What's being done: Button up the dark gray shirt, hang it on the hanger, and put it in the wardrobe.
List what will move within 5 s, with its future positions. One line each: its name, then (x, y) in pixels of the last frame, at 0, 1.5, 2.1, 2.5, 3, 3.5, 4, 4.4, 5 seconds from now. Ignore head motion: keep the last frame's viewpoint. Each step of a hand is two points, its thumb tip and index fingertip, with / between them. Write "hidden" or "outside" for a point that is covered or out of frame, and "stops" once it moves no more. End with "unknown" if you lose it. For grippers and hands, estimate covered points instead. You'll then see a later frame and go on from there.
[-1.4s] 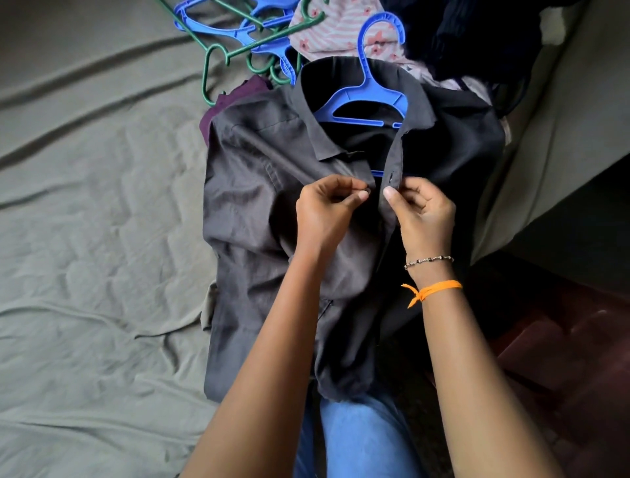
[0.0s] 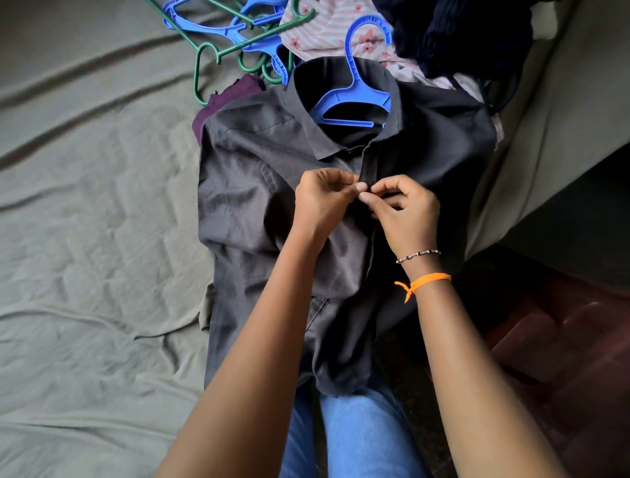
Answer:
dark gray shirt: (349, 241) (352, 224) (346, 227) (345, 228) (353, 230) (351, 230) (350, 235) stops
left hand: (364, 187)/(361, 185) (360, 124)/(361, 123) (356, 134)/(349, 119) (342, 139)/(319, 120) (344, 141)/(346, 143) (341, 142)/(345, 145) (347, 143)/(350, 150) (344, 152)/(347, 158) (358, 155)/(363, 166)
right hand: (363, 193)/(373, 191) (387, 136)/(397, 137) (358, 132)/(368, 131) (352, 136)/(369, 136) (357, 139)/(369, 138) (357, 149)/(360, 146) (356, 152)/(360, 152) (358, 157)/(357, 156) (359, 162)/(372, 158)

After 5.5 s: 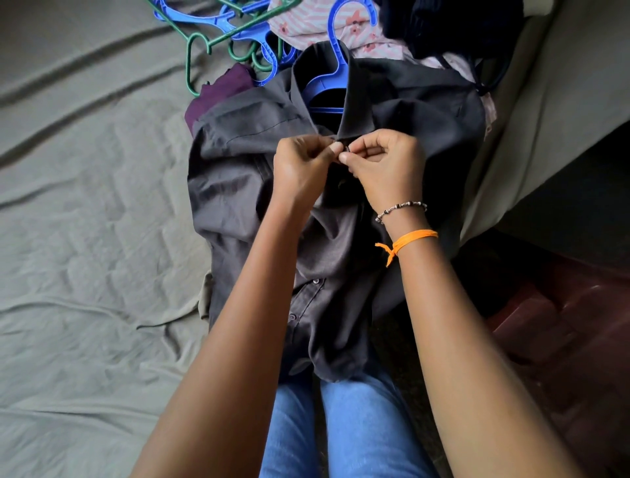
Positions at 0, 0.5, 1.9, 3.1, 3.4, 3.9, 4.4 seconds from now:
dark gray shirt: (338, 219) (337, 219) hidden hidden outside hidden hidden
left hand: (336, 146)/(342, 154) (328, 158)/(330, 164) unknown
right hand: (340, 154)/(349, 151) (368, 133)/(369, 134) unknown

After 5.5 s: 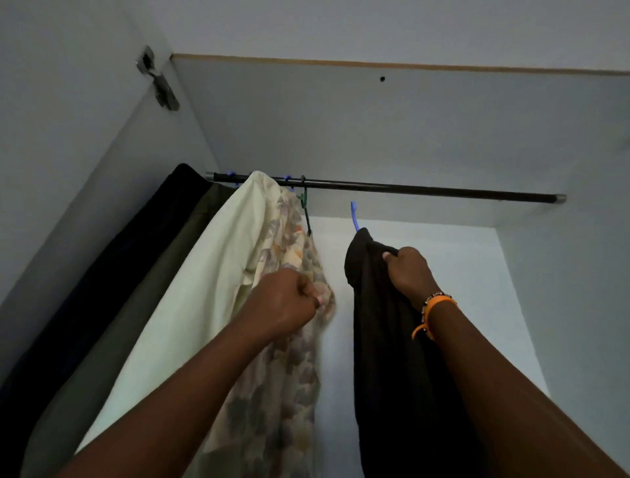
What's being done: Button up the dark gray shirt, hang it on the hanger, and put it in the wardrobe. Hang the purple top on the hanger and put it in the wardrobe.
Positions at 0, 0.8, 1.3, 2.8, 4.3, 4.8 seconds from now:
dark gray shirt: (399, 360) (344, 309) (318, 421) hidden hidden hidden
blue plastic hanger: (357, 227) (334, 210) (328, 207) hidden hidden hidden
left hand: (322, 293)/(315, 303) (336, 271)/(329, 258) (316, 369)/(315, 344) unknown
right hand: (387, 250)/(390, 266) (340, 212)/(336, 218) (311, 329)/(310, 320) unknown

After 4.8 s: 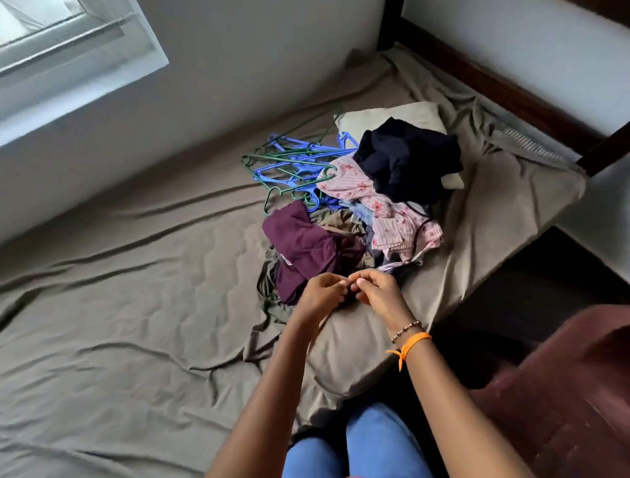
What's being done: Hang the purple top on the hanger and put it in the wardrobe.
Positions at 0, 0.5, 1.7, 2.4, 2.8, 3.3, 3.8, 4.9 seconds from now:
purple top with tree print: (307, 248) (305, 248) (378, 190) (389, 200) (377, 207) (358, 238) (344, 237) (354, 223)
green plastic hanger: (285, 187) (285, 187) (285, 187) (285, 187) (285, 187) (285, 187) (288, 180) (404, 68)
left hand: (342, 285)/(349, 287) (312, 278)/(316, 272) (327, 83)/(321, 88) (350, 186)/(357, 186) (303, 132)/(308, 131) (325, 144)/(317, 160) (290, 193)/(289, 182) (341, 101)/(356, 85)
right hand: (361, 285)/(349, 284) (329, 260)/(329, 260) (490, 64)/(473, 84) outside (446, 62)/(469, 75) (354, 211)/(352, 209) (321, 173)/(312, 165) (390, 132)/(380, 143)

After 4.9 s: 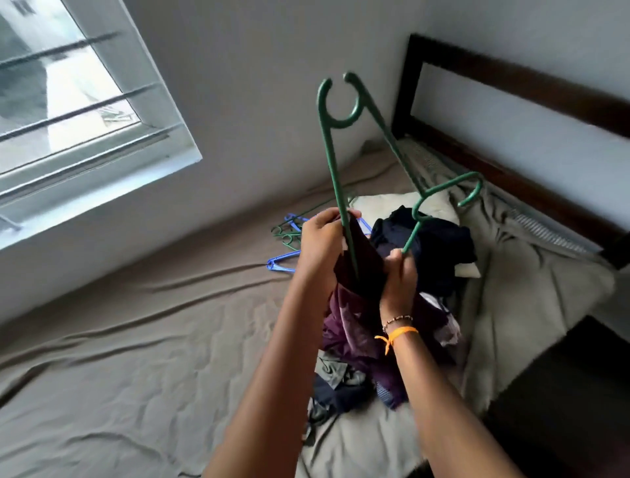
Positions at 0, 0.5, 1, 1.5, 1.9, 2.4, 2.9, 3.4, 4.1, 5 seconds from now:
purple top with tree print: (362, 330) (378, 355) (409, 380) outside outside hidden hidden hidden hidden hidden
green plastic hanger: (408, 197) (464, 231) (465, 267) (492, 366) outside hidden hidden hidden hidden hidden
left hand: (348, 226)/(361, 218) (350, 222)/(367, 224) (330, 251)/(357, 234) (463, 333)/(457, 276) outside unknown
right hand: (397, 248)/(387, 257) (479, 236)/(466, 258) (478, 257)/(493, 272) (505, 351)/(526, 374) outside unknown

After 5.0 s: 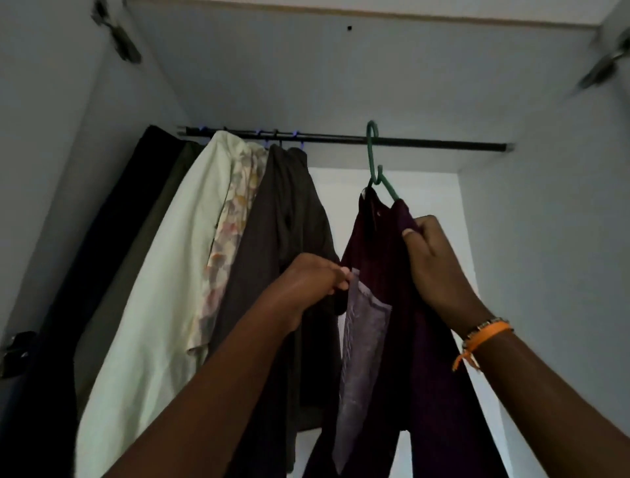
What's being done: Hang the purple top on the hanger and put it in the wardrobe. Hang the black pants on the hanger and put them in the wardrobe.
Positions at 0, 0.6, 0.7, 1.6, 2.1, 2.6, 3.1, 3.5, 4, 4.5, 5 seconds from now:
purple top with tree print: (394, 340) (365, 257) (361, 254) (319, 275) (321, 292) (321, 292) hidden hidden hidden hidden hidden
green plastic hanger: (377, 179) (347, 181) (348, 182) (319, 155) (319, 155) hidden hidden hidden hidden hidden hidden
left hand: (345, 268)/(357, 274) (324, 210)/(335, 213) (323, 207)/(330, 209) (330, 266)/(329, 250) (302, 338)/(303, 324) outside unknown
right hand: (405, 226)/(403, 236) (353, 176)/(355, 188) (355, 174)/(356, 185) (317, 229)/(309, 221) (314, 326)/(303, 316) outside unknown

